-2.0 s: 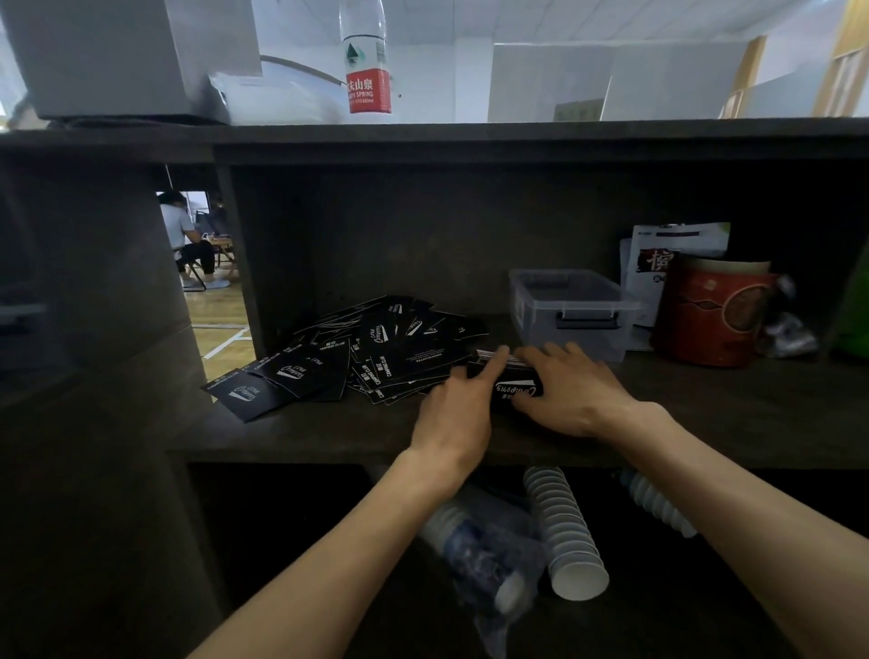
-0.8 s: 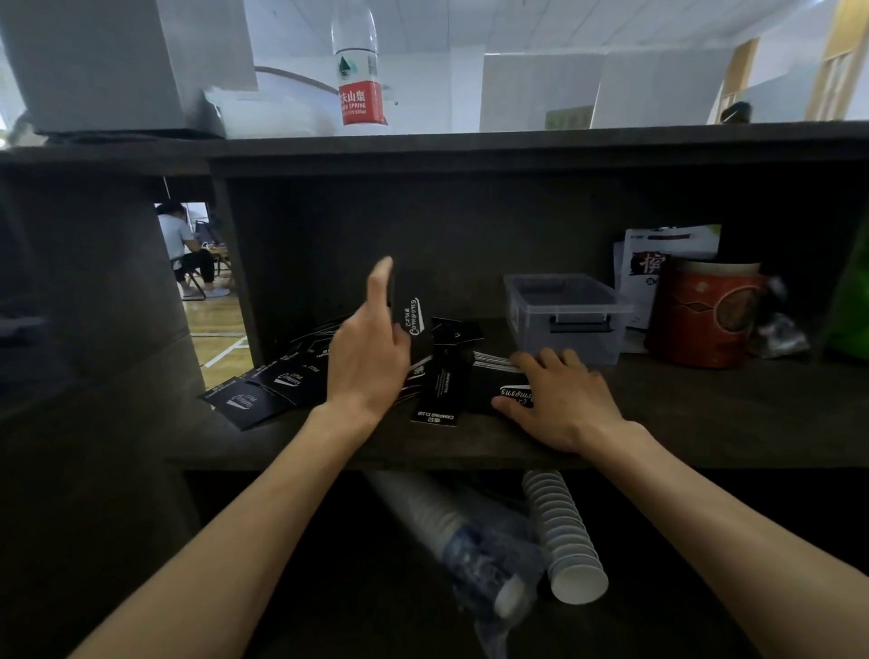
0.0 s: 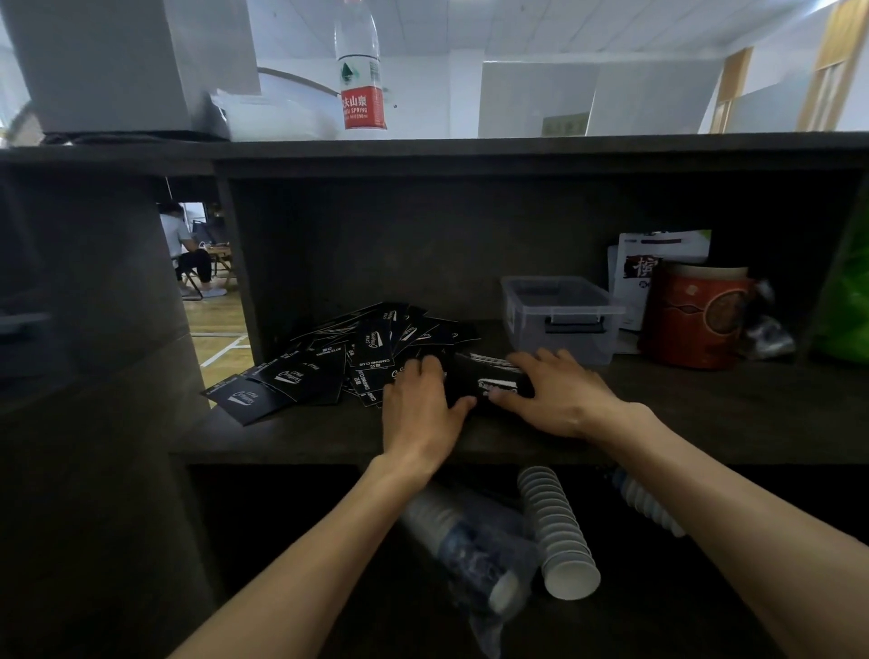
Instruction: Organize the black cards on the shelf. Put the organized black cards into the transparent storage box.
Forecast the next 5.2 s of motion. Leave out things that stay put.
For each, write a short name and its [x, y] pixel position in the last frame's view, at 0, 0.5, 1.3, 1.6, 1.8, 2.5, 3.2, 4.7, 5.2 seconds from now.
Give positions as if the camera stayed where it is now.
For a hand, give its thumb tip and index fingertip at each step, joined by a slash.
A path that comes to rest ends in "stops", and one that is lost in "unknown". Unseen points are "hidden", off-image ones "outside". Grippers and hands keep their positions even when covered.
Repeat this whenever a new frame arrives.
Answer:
stack of black cards: [494, 382] [500, 384] [497, 392] [499, 389] [500, 387] [495, 386] [493, 382] [506, 372] [543, 358]
black card with white logo: hidden [439, 393] [411, 387] [427, 378] [433, 362] hidden hidden hidden hidden
black card with white logo: hidden hidden hidden hidden hidden [403, 372] [425, 367] [486, 362] hidden
left hand: [472, 392]/[442, 375] [463, 423]/[440, 395] [385, 401]/[389, 374] [411, 363]/[414, 371] [417, 355]/[398, 305] [484, 397]/[456, 403] [430, 378]/[424, 368] [461, 346]/[461, 340] [528, 310]/[540, 302]
right hand: [488, 389]/[505, 353] [492, 387]/[508, 353] [492, 388]/[511, 355] [494, 389]/[511, 355] [491, 388]/[509, 354] [487, 394]/[504, 355] [492, 386]/[503, 351] [503, 382]/[510, 345] [534, 383]/[542, 347]

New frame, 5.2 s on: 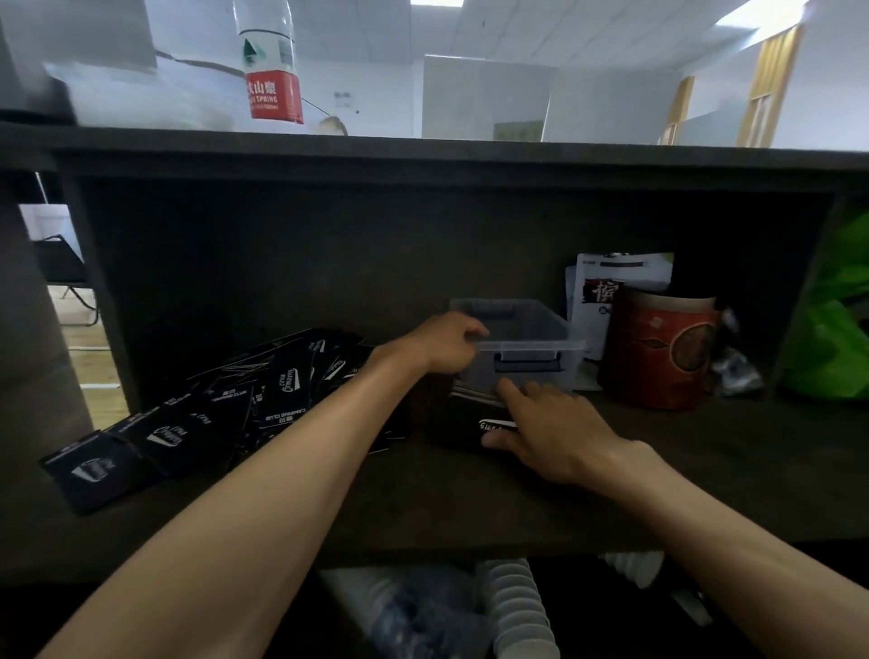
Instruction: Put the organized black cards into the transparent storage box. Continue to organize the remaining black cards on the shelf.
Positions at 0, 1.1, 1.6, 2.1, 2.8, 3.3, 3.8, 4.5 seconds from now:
transparent plastic storage box: [519, 345] [552, 409] [567, 418] [581, 417] [622, 424] stops
stack of black cards: [485, 416] [553, 353] [514, 424] [527, 433] [556, 438] [567, 447] stops
black card with white logo: hidden hidden [319, 448] [319, 448] [319, 448] [332, 442] [324, 445] [321, 405]
left hand: [474, 344]/[489, 334] [461, 376]/[471, 343] [476, 374]/[471, 373] [494, 382]/[491, 388] [520, 385]/[518, 393] [318, 440]/[301, 413] [307, 457]/[279, 425] [275, 406]/[275, 401]
right hand: [479, 437]/[489, 389] [523, 345]/[549, 337] [515, 403]/[529, 418] [536, 414]/[541, 431] [532, 389]/[529, 401] [410, 412]/[395, 411] [412, 432]/[410, 423] [388, 421]/[387, 419]

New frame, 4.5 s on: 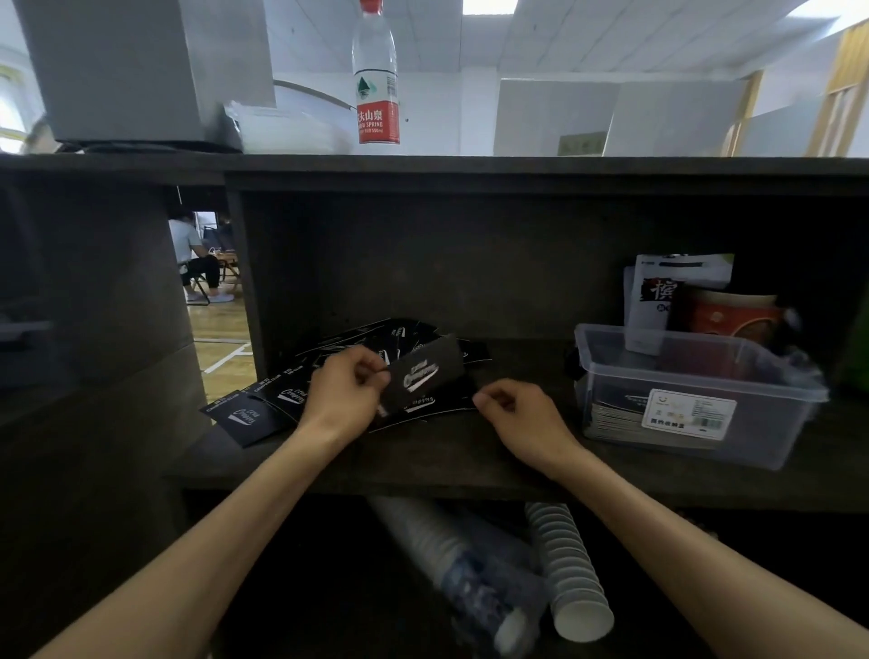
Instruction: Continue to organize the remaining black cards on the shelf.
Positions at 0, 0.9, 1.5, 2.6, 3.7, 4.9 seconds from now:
stack of black cards: hidden [490, 384] [487, 385] [482, 395] [473, 395] [469, 396]
black card with white logo: [424, 405] [411, 407] [394, 404] [427, 389] hidden hidden
black card with white logo: hidden hidden hidden hidden [402, 395] [462, 394]
left hand: [385, 373]/[387, 368] [394, 421]/[386, 407] [378, 421]/[363, 420] [433, 403]/[386, 340] [407, 402]/[374, 392] [445, 397]/[429, 398]
right hand: [475, 390]/[472, 390] [508, 390]/[504, 372] [518, 390]/[507, 369] [473, 399]/[486, 373] [494, 399]/[491, 384] [483, 392]/[494, 377]

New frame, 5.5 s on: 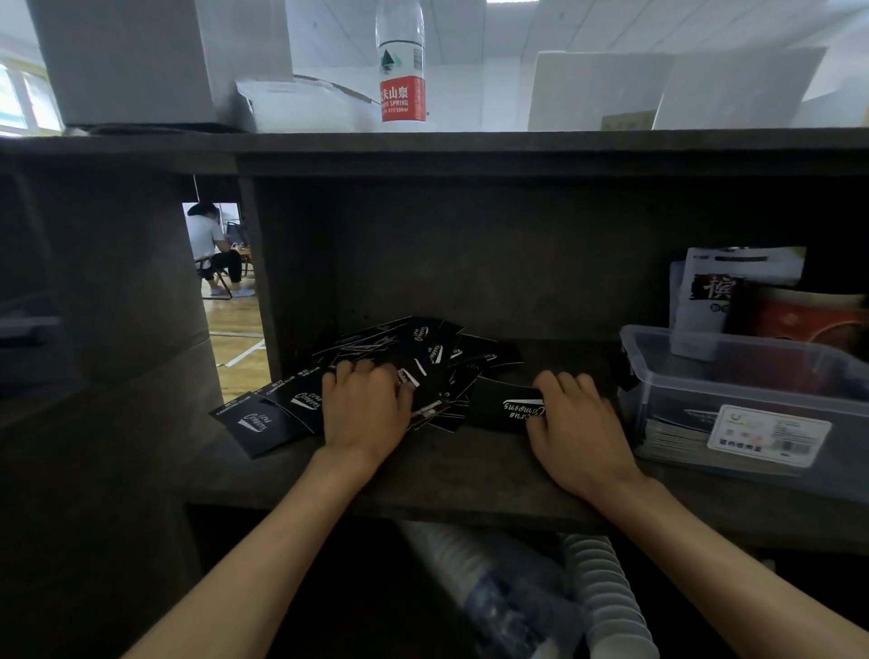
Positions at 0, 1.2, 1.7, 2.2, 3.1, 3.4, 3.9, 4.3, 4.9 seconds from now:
stack of black cards: [509, 406] [504, 412] [502, 408] [504, 402] [508, 402] [496, 407] [498, 405] [495, 418] [495, 416]
black card with white logo: [410, 378] [493, 412] hidden hidden hidden hidden hidden hidden hidden
black card with white logo: hidden hidden hidden hidden [340, 394] [347, 406] [354, 398] [423, 393] hidden
left hand: [404, 380]/[390, 387] [466, 397]/[454, 394] [424, 398]/[415, 368] [412, 379]/[414, 359] [332, 391]/[332, 383] [343, 423]/[351, 397] [346, 411]/[323, 399] [396, 379]/[417, 361] [420, 365]/[414, 386]
right hand: [529, 408]/[532, 391] [522, 396]/[531, 393] [527, 409]/[531, 393] [529, 402]/[532, 392] [527, 403]/[528, 383] [512, 408]/[516, 387] [516, 409]/[521, 390] [508, 415]/[511, 395] [507, 417]/[509, 400]

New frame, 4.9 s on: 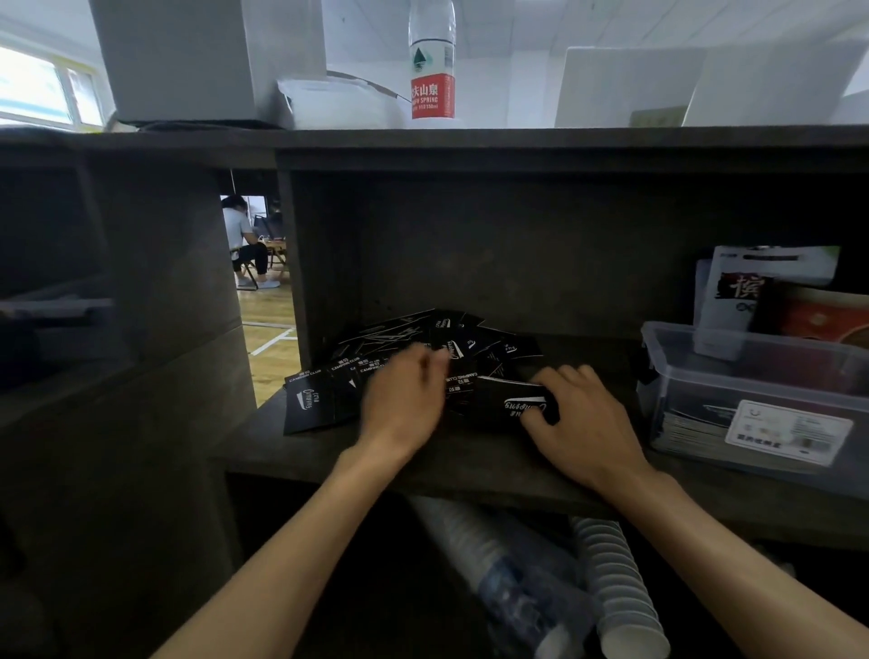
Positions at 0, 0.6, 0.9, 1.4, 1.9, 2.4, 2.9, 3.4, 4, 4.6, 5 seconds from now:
stack of black cards: [513, 405] [507, 419] [504, 415] [507, 412] [507, 413] [505, 416] [505, 416] [507, 414] [507, 412] [494, 421] [491, 425]
black card with white logo: hidden [389, 359] [496, 401] hidden hidden hidden hidden hidden hidden hidden hidden
black card with white logo: hidden hidden hidden hidden [437, 351] [448, 361] [461, 333] [462, 336] hidden hidden hidden
black card with white logo: hidden hidden hidden hidden hidden hidden hidden hidden hidden [381, 380] [474, 404]
left hand: [443, 354]/[437, 374] [368, 363]/[366, 352] [474, 379]/[498, 382] [464, 387]/[464, 372] [434, 346]/[428, 336] [436, 357]/[453, 355] [441, 339]/[441, 356] [457, 361]/[403, 285] [439, 389]/[447, 392] [382, 389]/[360, 373] [455, 390]/[489, 397]
right hand: [525, 406]/[527, 390] [513, 413]/[521, 403] [504, 413]/[512, 384] [508, 410]/[519, 395] [507, 412]/[522, 399] [505, 417]/[520, 401] [504, 416]/[521, 401] [509, 413]/[526, 397] [508, 411]/[520, 393] [494, 418]/[504, 403] [491, 423]/[486, 374]

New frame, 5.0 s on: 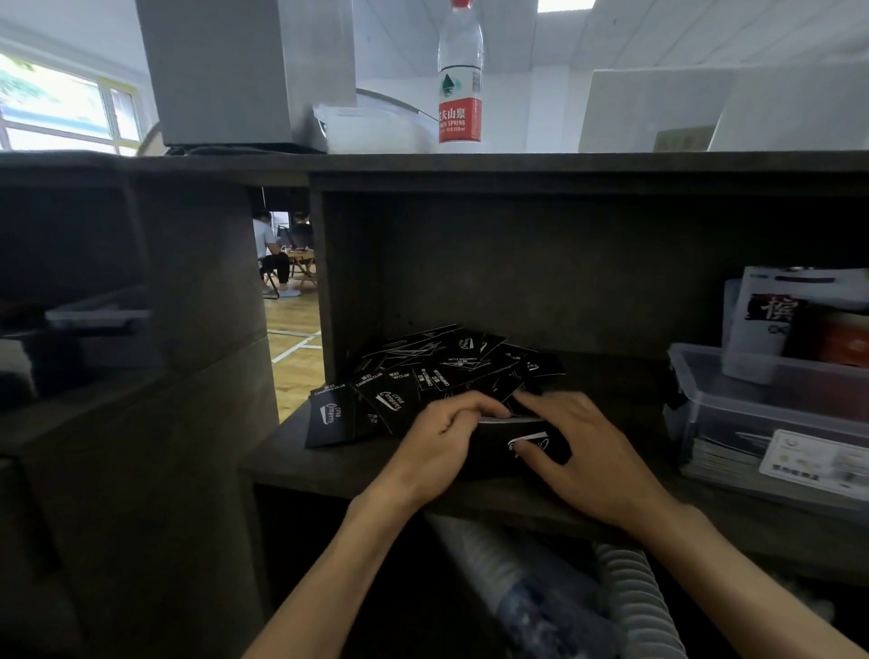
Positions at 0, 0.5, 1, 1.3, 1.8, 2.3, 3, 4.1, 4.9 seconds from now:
black card with white logo: [392, 402] [391, 401] [401, 394] [454, 381] hidden hidden hidden hidden hidden
black card with white logo: hidden hidden hidden hidden hidden [402, 399] [510, 429] hidden hidden
black card with white logo: [331, 414] [331, 414] [331, 414] [331, 414] [331, 414] [331, 414] [331, 414] [331, 414] [360, 400]
left hand: [480, 410]/[515, 417] [429, 409]/[365, 408] [387, 398]/[388, 422] [407, 390]/[418, 391] [423, 394]/[433, 407] [373, 399]/[373, 397] [491, 391]/[498, 398] [417, 402]/[435, 394] [368, 405]/[331, 402]
right hand: [516, 444]/[511, 394] [517, 444]/[518, 418] [517, 442]/[518, 417] [519, 444]/[514, 395] [518, 444]/[523, 422] [518, 445]/[524, 422] [517, 445]/[523, 418] [515, 445]/[528, 398] [512, 443]/[523, 420]

